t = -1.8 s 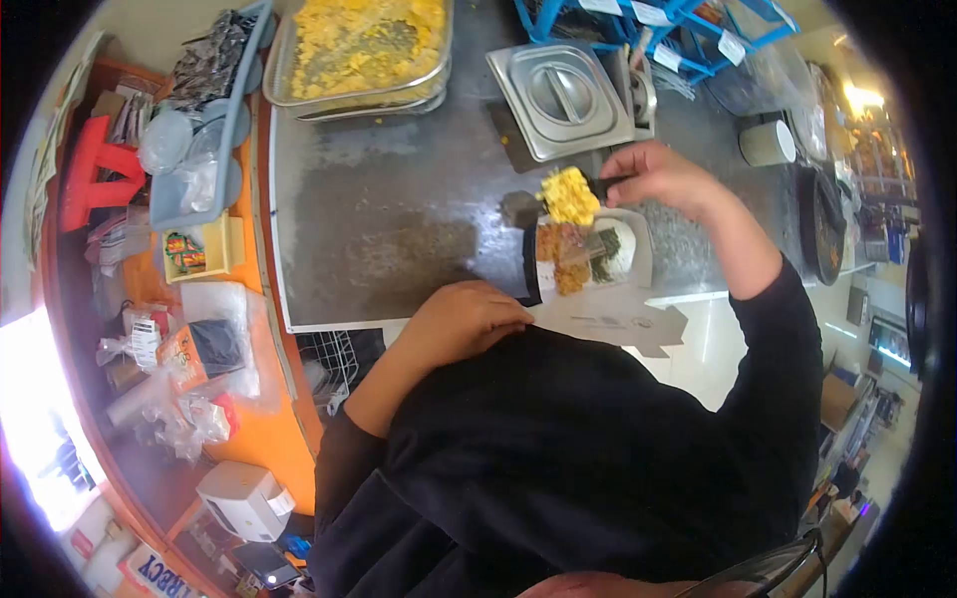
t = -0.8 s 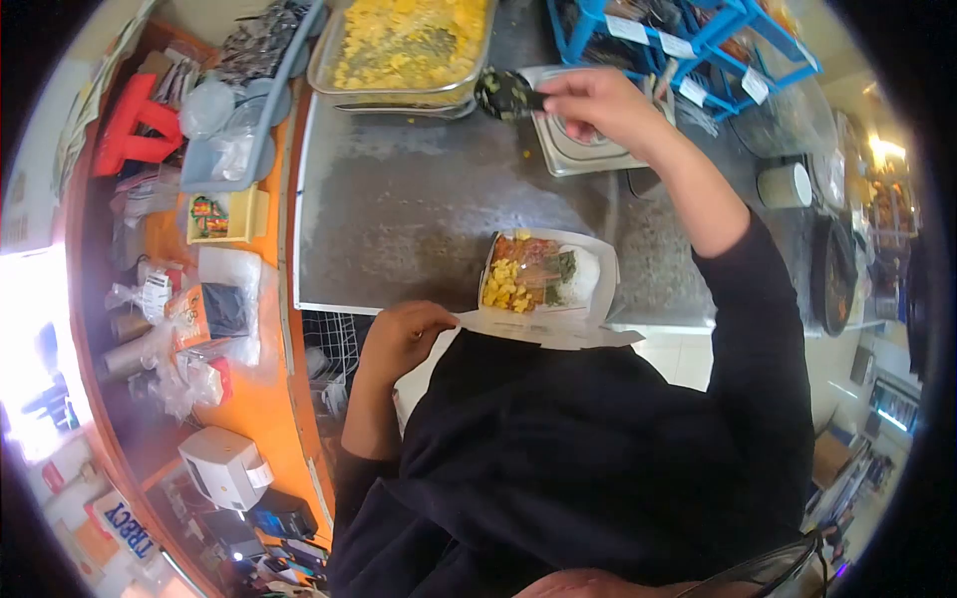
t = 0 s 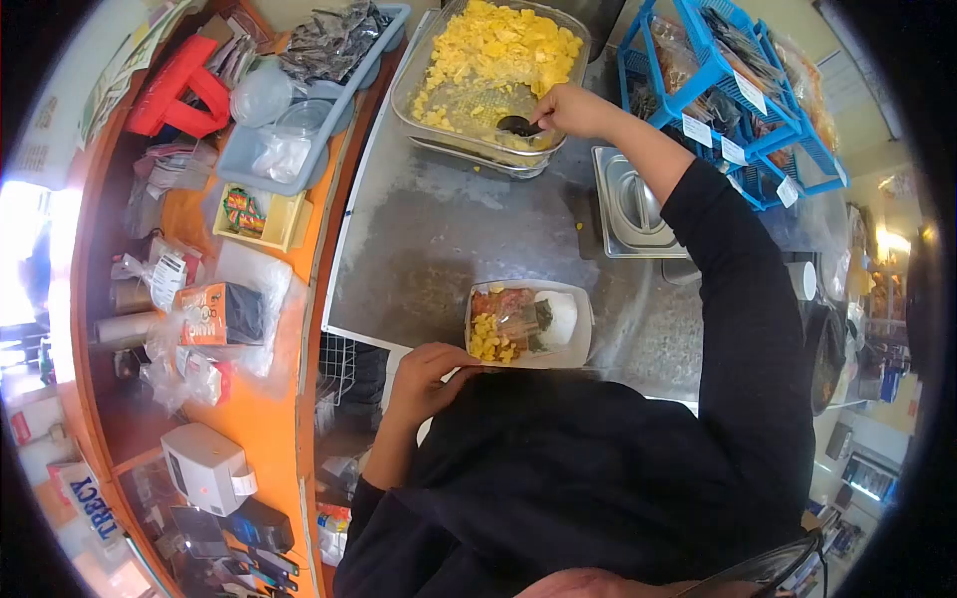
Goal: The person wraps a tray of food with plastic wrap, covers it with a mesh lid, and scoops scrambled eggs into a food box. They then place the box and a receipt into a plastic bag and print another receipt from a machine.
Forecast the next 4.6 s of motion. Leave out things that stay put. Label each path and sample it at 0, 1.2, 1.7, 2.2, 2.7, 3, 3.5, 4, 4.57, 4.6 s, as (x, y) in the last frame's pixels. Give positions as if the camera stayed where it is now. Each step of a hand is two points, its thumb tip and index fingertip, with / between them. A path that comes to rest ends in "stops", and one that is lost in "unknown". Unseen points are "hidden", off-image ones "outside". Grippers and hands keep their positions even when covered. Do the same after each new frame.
black serving scoop: (517, 126) (518, 154) (515, 99) stops
orange and blue food box: (528, 324) (523, 343) (523, 342) (527, 336) (533, 337) (530, 323) (522, 325) (520, 323) (534, 330) (534, 330)
left hand: (473, 372)/(474, 362) (473, 385)/(472, 380) (475, 379)/(474, 362) (477, 307)/(483, 282) (476, 354)/(468, 318) (482, 334)/(461, 304) (473, 338)/(449, 308) (477, 335)/(467, 324) (472, 299)/(469, 308) (473, 296)/(469, 305)
right hand: (544, 124)/(530, 119) (553, 182)/(543, 173) (615, 334)/(616, 334) (587, 353)/(587, 351) (602, 349)/(613, 337) (578, 343)/(600, 320) (565, 332)/(588, 308) (569, 317)/(579, 306) (592, 348)/(597, 353) (588, 354)/(594, 358)

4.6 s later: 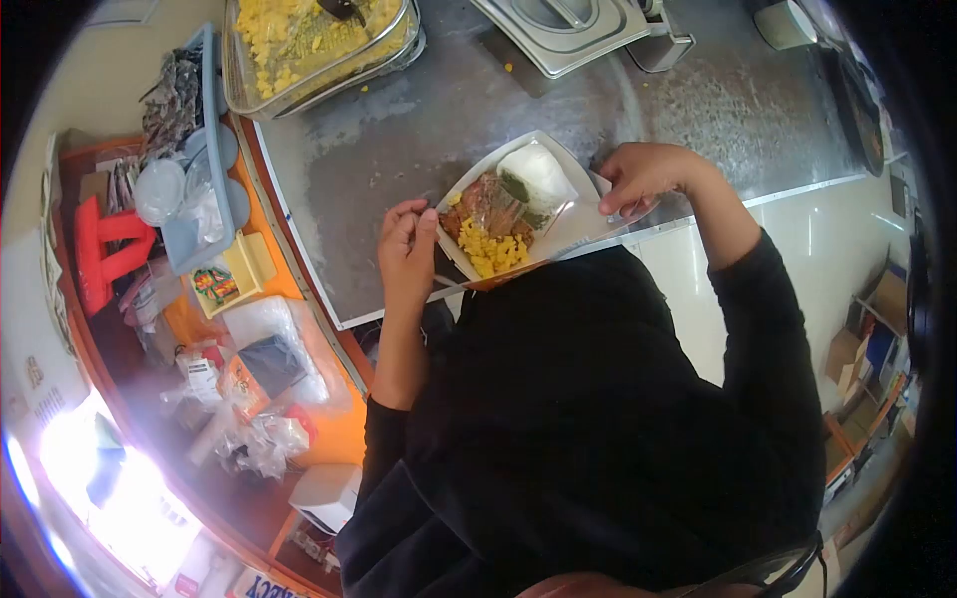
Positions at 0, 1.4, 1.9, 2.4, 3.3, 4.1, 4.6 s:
orange and blue food box: (520, 211) (524, 179) (524, 169) (519, 185) (481, 213) (501, 196) (501, 196)
orange food box in a knotted bag: (260, 374) (260, 374) (260, 374) (260, 374) (260, 374) (279, 433) (323, 461)
left hand: (430, 216)/(435, 226) (468, 248)/(435, 238) (442, 238)/(424, 227) (463, 207)/(435, 184) (274, 319)/(247, 330) (264, 498)/(259, 494) (312, 506)/(309, 500)
right hand: (599, 204)/(611, 203) (556, 179)/(564, 158) (564, 164)/(572, 153) (509, 156)/(500, 127) (476, 218)/(446, 171) (253, 360)/(251, 362) (287, 359)/(285, 359)

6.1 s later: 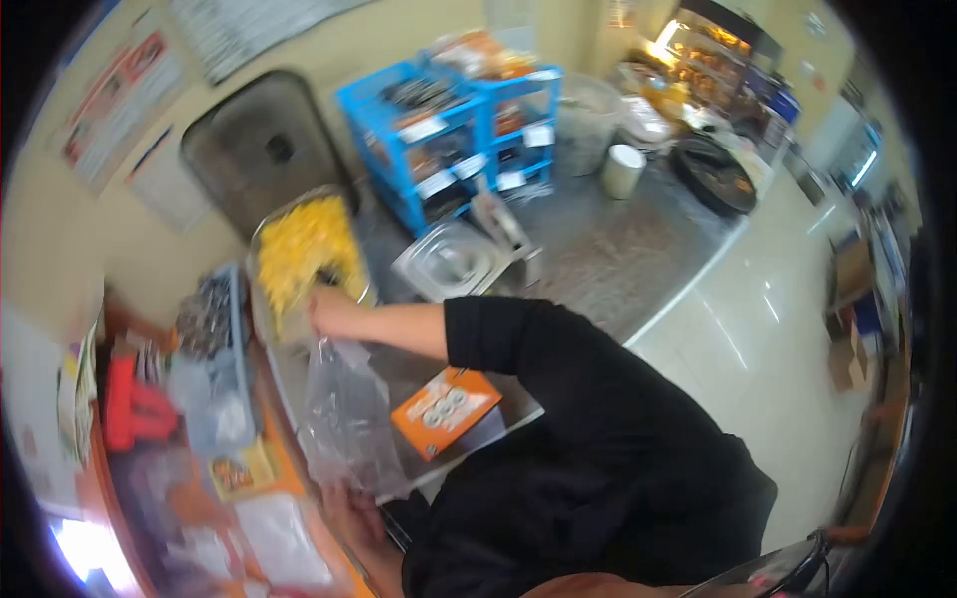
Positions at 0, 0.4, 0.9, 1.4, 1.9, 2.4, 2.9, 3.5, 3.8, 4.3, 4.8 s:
orange and blue food box: (446, 410) (446, 410) (446, 410) (446, 410) (446, 410) (446, 410) (446, 410) (446, 410) (438, 414) (332, 414) (394, 435)
clear plastic bag: (347, 416) (399, 367) (416, 402) (391, 469) (325, 500) (313, 528) (320, 527) (319, 481) (327, 443) (371, 433) (395, 428)
left hand: (332, 485)/(327, 464) (354, 413)/(375, 389) (434, 426)/(431, 418) (385, 554)/(384, 563) (321, 545)/(322, 539) (308, 562)/(313, 562) (324, 562)/(327, 556) (336, 514)/(321, 511) (336, 476)/(318, 467) (393, 447)/(380, 444) (343, 489)/(350, 478)
right hand: (312, 317)/(311, 315) (367, 270)/(357, 276) (458, 433)/(436, 417) (391, 381)/(393, 367) (216, 417)/(216, 417) (229, 412)/(231, 406) (217, 399)/(218, 385) (382, 475)/(333, 459) (459, 433)/(403, 398) (367, 467)/(297, 378) (416, 441)/(372, 439)

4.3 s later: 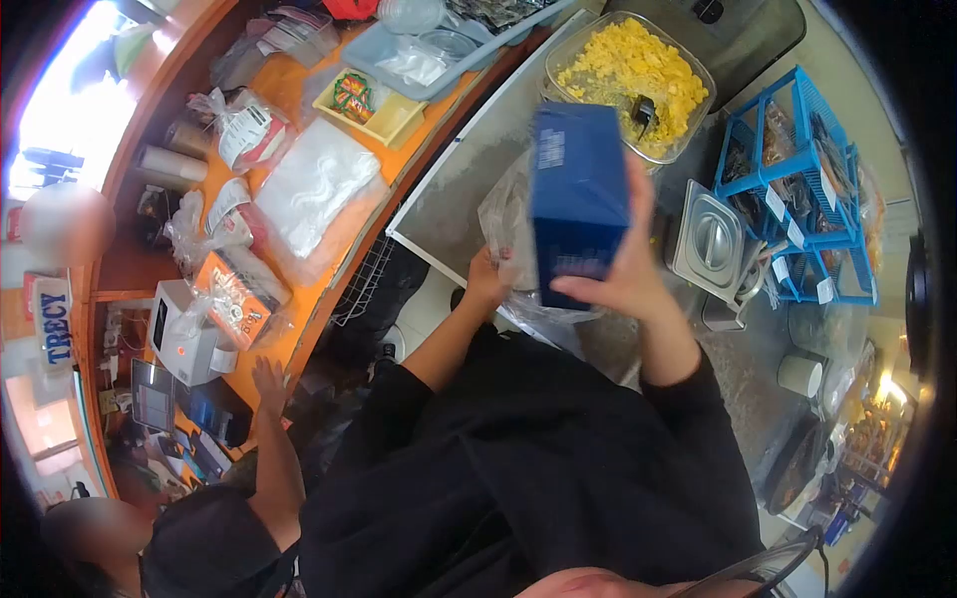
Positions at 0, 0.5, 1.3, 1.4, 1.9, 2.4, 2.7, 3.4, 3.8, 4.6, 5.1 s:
orange and blue food box: (579, 202) (538, 258) (527, 257) stops
clear plastic bag: (511, 224) (548, 257) (542, 272) stops
left hand: (518, 260)/(514, 244) (453, 234)/(467, 234) (264, 381)/(250, 382) (249, 406)/(238, 410) (224, 446)/(220, 446) (234, 462)/(231, 466) (212, 472)/(211, 482) (206, 444)/(202, 456) (211, 442)/(206, 454) (210, 449)/(208, 460) (211, 443)/(207, 449)
right hand: (554, 280)/(623, 151) (544, 286)/(527, 239) (615, 284)/(606, 280) (445, 386)/(440, 385) (235, 381)/(226, 361) (239, 366)/(235, 341) (252, 364)/(240, 339) stops

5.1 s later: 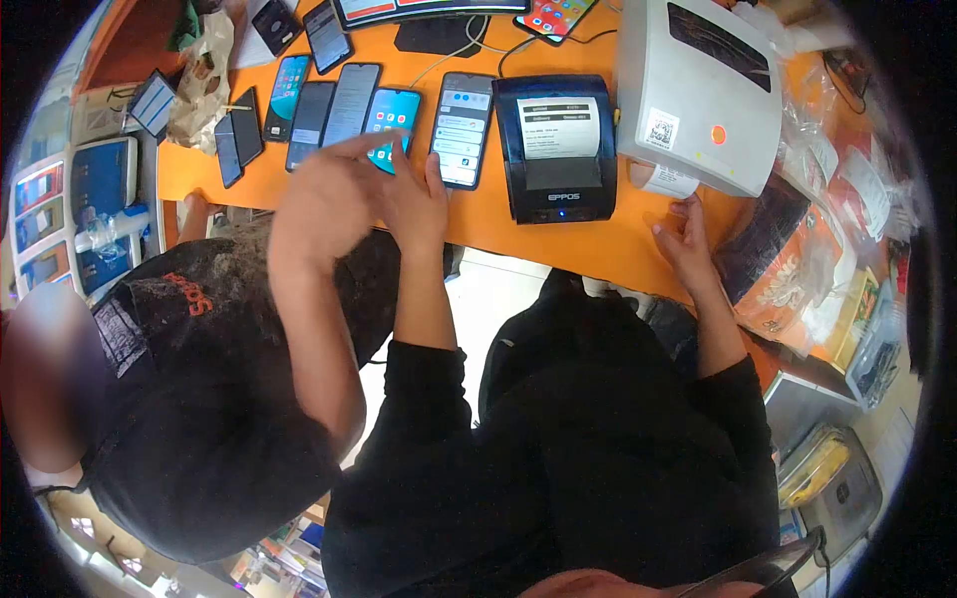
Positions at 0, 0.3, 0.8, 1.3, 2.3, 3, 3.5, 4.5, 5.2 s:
printed delivery receipt: (559, 129) (559, 129) (559, 129) (559, 129) hidden (470, 355) (787, 443) (739, 576) (732, 590)
black and blue receipt printer: (556, 149) (556, 149) (556, 149) (556, 149) (599, 208) (557, 146) (548, 149) stops
left hand: (436, 158)/(401, 142) (431, 155)/(423, 136) (429, 143)/(389, 127) (413, 141)/(389, 123) (626, 127)/(627, 115) (550, 197)/(513, 147) (789, 408)/(788, 385) (748, 571)/(754, 561) (741, 581)/(743, 573)
right hand: (654, 228)/(676, 189) (655, 229)/(677, 191) (655, 231)/(678, 190) (656, 231)/(679, 189) (666, 237)/(698, 214) (517, 372)/(517, 356) (773, 480)/(809, 361) (711, 556)/(709, 556) (701, 559)/(699, 553)

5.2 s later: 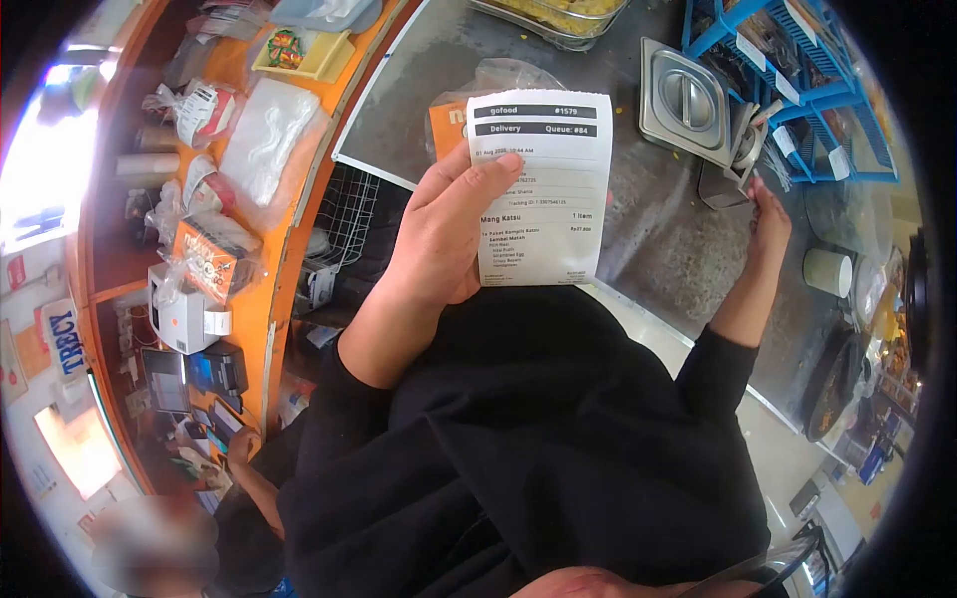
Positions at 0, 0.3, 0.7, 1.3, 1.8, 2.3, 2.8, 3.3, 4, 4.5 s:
printed delivery receipt: (540, 187) (554, 197) (563, 229) (531, 208) (515, 198) (529, 185) (491, 208) hidden hidden hidden
white printed label strip: (217, 323) (217, 323) (217, 323) (217, 323) (217, 323) (217, 323) (217, 323) (224, 327) (233, 319) (238, 318)
left hand: (513, 155)/(556, 129) (537, 176)/(576, 147) (572, 250)/(599, 178) (461, 304)/(474, 290) (510, 234)/(509, 232) (521, 223)/(514, 230) (238, 321)/(234, 319) (216, 326)/(213, 323) (216, 336)/(213, 324) (231, 333)/(225, 320)
right hand: (755, 183)/(748, 186) (712, 206)/(708, 201) (717, 227)/(700, 146) (450, 324)/(424, 320) (497, 138)/(491, 134) (494, 96)/(494, 82) (433, 159)/(434, 156) (197, 348)/(192, 345) (208, 326)/(203, 319) (206, 323)/(204, 317)

